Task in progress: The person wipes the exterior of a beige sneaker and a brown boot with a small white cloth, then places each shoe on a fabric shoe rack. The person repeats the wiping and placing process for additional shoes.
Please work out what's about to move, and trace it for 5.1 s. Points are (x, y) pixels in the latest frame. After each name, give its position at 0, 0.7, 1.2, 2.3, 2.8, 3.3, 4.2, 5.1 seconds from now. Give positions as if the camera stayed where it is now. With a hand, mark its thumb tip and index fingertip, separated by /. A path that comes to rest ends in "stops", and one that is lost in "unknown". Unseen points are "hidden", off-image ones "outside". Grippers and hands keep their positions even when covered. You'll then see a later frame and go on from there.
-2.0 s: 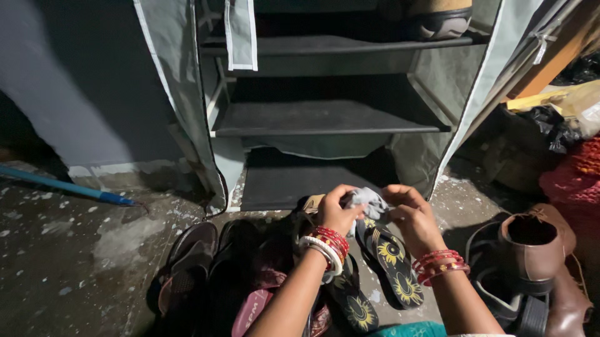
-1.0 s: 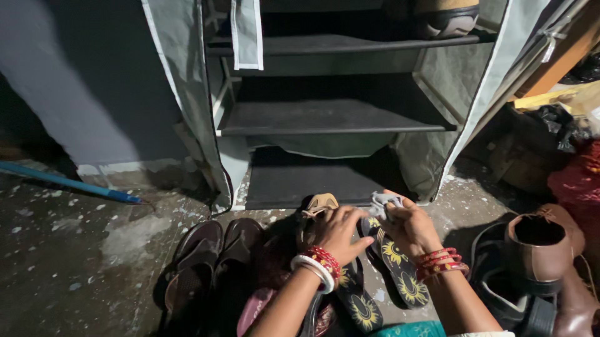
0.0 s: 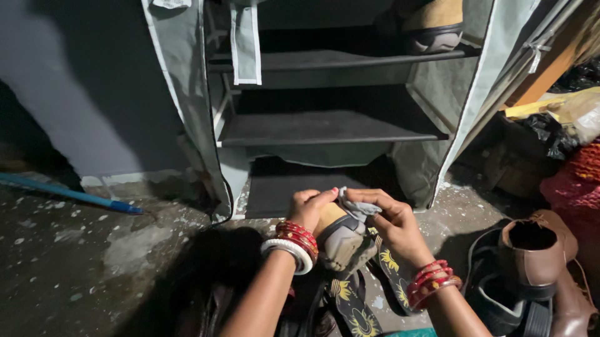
small white cloth: (357, 205) (354, 210) (370, 228) (361, 185) (385, 185) (398, 210) (382, 197) (388, 187)
beige lace-up sneaker: (341, 234) (340, 237) (338, 240) (364, 235) (363, 211) (369, 202) (377, 224) (380, 228)
left hand: (334, 190)/(330, 207) (328, 194)/(327, 208) (329, 194)/(326, 210) (355, 188)/(354, 196) (350, 180)/(348, 190) (354, 182)/(353, 191) (357, 192)/(363, 201) (363, 193)/(361, 208)
right hand: (371, 220)/(353, 201) (370, 233)/(357, 215) (374, 237)/(368, 229) (382, 223)/(369, 192) (400, 212)/(395, 195) (402, 219)/(405, 207) (404, 216)/(383, 195) (399, 210)/(387, 192)

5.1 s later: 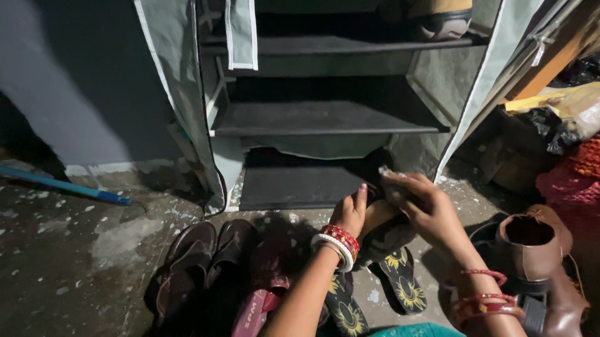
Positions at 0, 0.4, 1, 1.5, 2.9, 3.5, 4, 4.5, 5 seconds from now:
small white cloth: (390, 183) (408, 209) (403, 200) (385, 194) (414, 216) (460, 191) (401, 217) (387, 200) (402, 203)
beige lace-up sneaker: (382, 225) (383, 228) (380, 230) (373, 221) (370, 222) (393, 224) (366, 255) (373, 256) (372, 243)
left hand: (365, 189)/(361, 204) (361, 191)/(363, 200) (360, 191)/(363, 199) (349, 182)/(352, 196) (347, 184)/(348, 192) (390, 255)/(384, 241) (382, 231)/(373, 211) (383, 200)/(381, 195) (356, 248)/(342, 214)
right hand: (401, 207)/(389, 188) (407, 212)/(396, 197) (402, 208)/(394, 195) (406, 216)/(390, 199) (427, 217)/(420, 203) (469, 201)/(463, 194) (415, 219)/(411, 214) (389, 211)/(390, 194) (406, 212)/(403, 198)

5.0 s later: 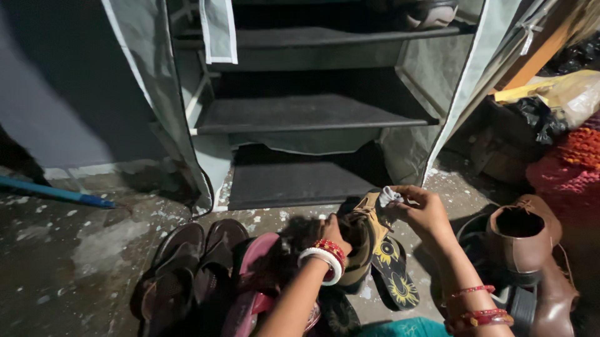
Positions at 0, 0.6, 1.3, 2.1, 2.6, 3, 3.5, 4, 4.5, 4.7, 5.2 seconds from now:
small white cloth: (390, 198) (404, 194) (357, 222) (412, 219) (359, 217) (406, 206) (400, 232) (373, 238) (364, 219) (395, 224) (393, 226)
beige lace-up sneaker: (362, 239) (363, 224) (351, 236) (364, 235) (355, 243) (365, 230) (359, 227) (343, 216) (341, 223) (352, 225) (351, 226)
left hand: (345, 244)/(331, 210) (334, 227)/(338, 210) (332, 239)/(340, 213) (336, 233)/(343, 213) (338, 240)/(344, 215) (334, 234)/(341, 212) (325, 228)/(329, 205) (329, 242)/(323, 218) (337, 254)/(334, 245) (341, 266)/(332, 253) (339, 251)/(337, 253)
right hand: (394, 206)/(391, 192) (408, 201)/(403, 189) (361, 223)/(364, 207) (414, 226)/(415, 209) (372, 211)/(367, 202) (407, 211)/(412, 204) (401, 227)/(404, 224) (377, 242)/(373, 233) (364, 228)/(362, 212) (389, 224)/(394, 216) (389, 224)/(397, 220)

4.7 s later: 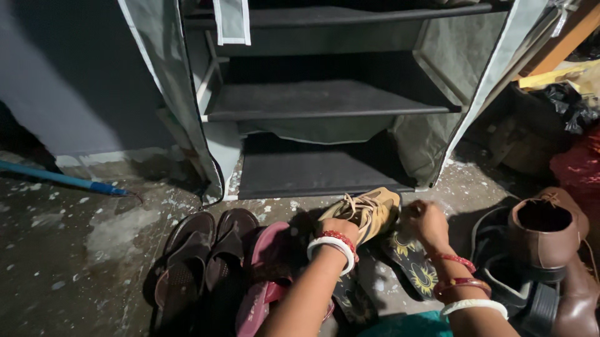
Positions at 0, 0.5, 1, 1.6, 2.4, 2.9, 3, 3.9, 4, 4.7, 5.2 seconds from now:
small white cloth: (409, 215) (407, 218) (410, 225) (426, 216) (361, 199) (407, 197) (407, 201) (362, 217) (352, 217) (387, 203) (374, 210)
beige lace-up sneaker: (364, 216) (362, 217) (365, 219) (368, 222) (351, 228) (365, 222) (366, 222) (355, 222) (356, 226) (361, 224) (364, 221)
left hand: (352, 258)/(343, 244) (350, 242)/(347, 244) (351, 243)/(348, 246) (357, 248)/(355, 253) (362, 253)/(359, 257) (362, 251)/(361, 254) (362, 248)/(360, 252) (338, 257)/(341, 250) (339, 264)/(335, 250) (353, 242)/(350, 222) (362, 216)/(359, 204)
right hand: (402, 215)/(407, 207) (402, 215)/(410, 212) (407, 219)/(411, 216) (423, 210)/(425, 204) (377, 199)/(378, 183) (409, 208)/(415, 205) (405, 213)/(413, 210) (365, 230)/(369, 215) (365, 225)/(361, 211) (385, 218)/(388, 205) (381, 230)/(375, 214)

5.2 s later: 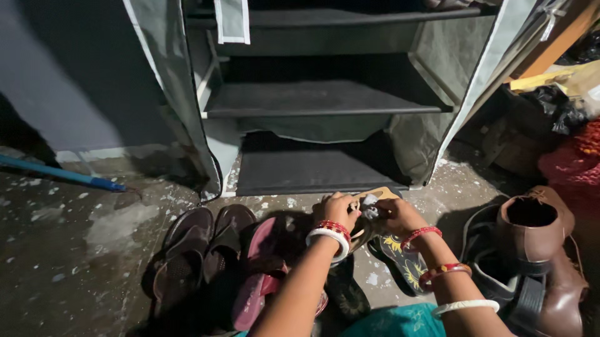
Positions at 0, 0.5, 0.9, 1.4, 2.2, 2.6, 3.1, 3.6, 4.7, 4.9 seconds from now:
small white cloth: (369, 206) (368, 207) (372, 208) (377, 194) (363, 203) (408, 197) (358, 200) (403, 188) (387, 200) (369, 193)
beige lace-up sneaker: (360, 217) (364, 214) (363, 214) (360, 216) (354, 211) (352, 197) (347, 199) (342, 196) (369, 237) (369, 237)
left hand: (357, 213)/(355, 201) (345, 209)/(345, 203) (371, 239)/(357, 229) (356, 227)/(350, 226) (358, 244)/(359, 216) (365, 239)/(365, 208) (366, 241)/(364, 215) (363, 239)/(365, 209) (387, 207)/(386, 191) (372, 205)/(363, 197)
right hand: (376, 226)/(371, 210) (368, 225)/(369, 209) (372, 227)/(373, 215) (381, 210)/(380, 194) (372, 205)/(369, 192) (407, 196)/(409, 189) (363, 207)/(355, 196) (408, 202)/(414, 202) (395, 206)/(405, 194) (377, 207)/(376, 185)

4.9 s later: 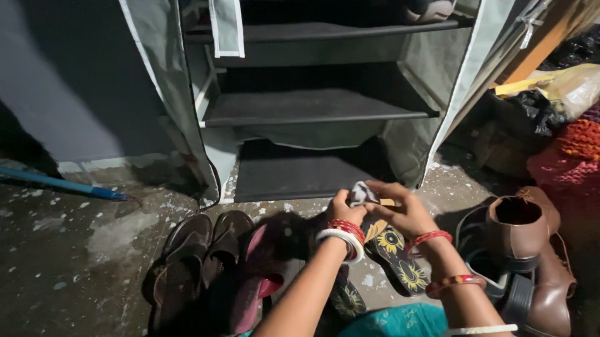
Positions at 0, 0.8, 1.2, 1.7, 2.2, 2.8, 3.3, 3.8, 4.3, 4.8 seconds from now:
small white cloth: (362, 194) (365, 218) (366, 225) (371, 218) (380, 218) (358, 205) (353, 198) (350, 203) (374, 189) (385, 177)
beige lace-up sneaker: (369, 226) (352, 219) (350, 219) (351, 219) (350, 220) (338, 216) (337, 221) (338, 212) (347, 222) (366, 209)
left hand: (366, 206)/(357, 198) (345, 256)/(340, 244) (344, 259)/(340, 247) (344, 258)/(339, 249) (343, 260)/(337, 251) (338, 250)/(336, 246) (341, 255)/(338, 253) (335, 266)/(336, 254) (333, 260)/(337, 244) (346, 159)/(341, 182)
right hand: (369, 207)/(368, 186) (369, 226)/(378, 208) (362, 231)/(365, 227) (366, 226)/(371, 214) (375, 230)/(387, 216) (365, 214)/(364, 196) (363, 205)/(359, 190) (353, 207)/(354, 199) (387, 197)/(379, 185) (394, 180)/(382, 165)

